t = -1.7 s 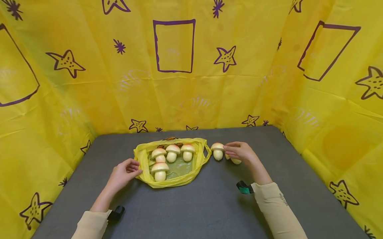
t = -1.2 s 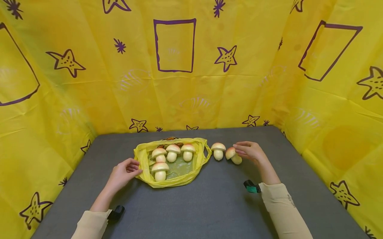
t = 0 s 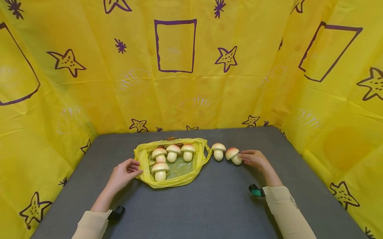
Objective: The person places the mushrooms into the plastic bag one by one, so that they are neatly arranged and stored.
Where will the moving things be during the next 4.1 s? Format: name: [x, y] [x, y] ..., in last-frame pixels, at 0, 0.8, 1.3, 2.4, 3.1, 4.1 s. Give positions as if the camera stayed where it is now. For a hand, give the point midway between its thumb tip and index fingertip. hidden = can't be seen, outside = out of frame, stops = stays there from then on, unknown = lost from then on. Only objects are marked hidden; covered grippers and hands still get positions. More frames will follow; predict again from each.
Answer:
right hand: [239, 155] [235, 158] [234, 160] [237, 166] [233, 166] [225, 162]

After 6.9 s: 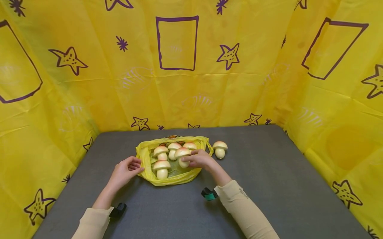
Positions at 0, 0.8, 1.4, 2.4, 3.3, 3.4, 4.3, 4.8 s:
cream mushroom with orange cap: [183, 157] [179, 161] [179, 164] stops
right hand: [183, 158] [179, 164] [180, 167] [179, 169] [188, 160] [191, 159] [216, 149] [224, 150]

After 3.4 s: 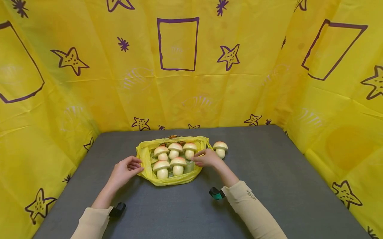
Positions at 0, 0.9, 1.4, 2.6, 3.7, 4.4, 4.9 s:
right hand: [191, 159] [216, 149] [224, 150] [220, 153] [220, 154] [219, 152] [215, 152]

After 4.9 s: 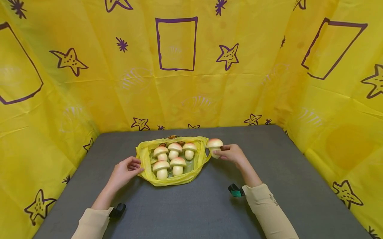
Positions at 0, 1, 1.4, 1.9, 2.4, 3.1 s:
cream mushroom with orange cap: [215, 148] [203, 149] [196, 150] [188, 156] [189, 161] hidden
right hand: [214, 152] [203, 152] [195, 155] [193, 158] [191, 161] unknown

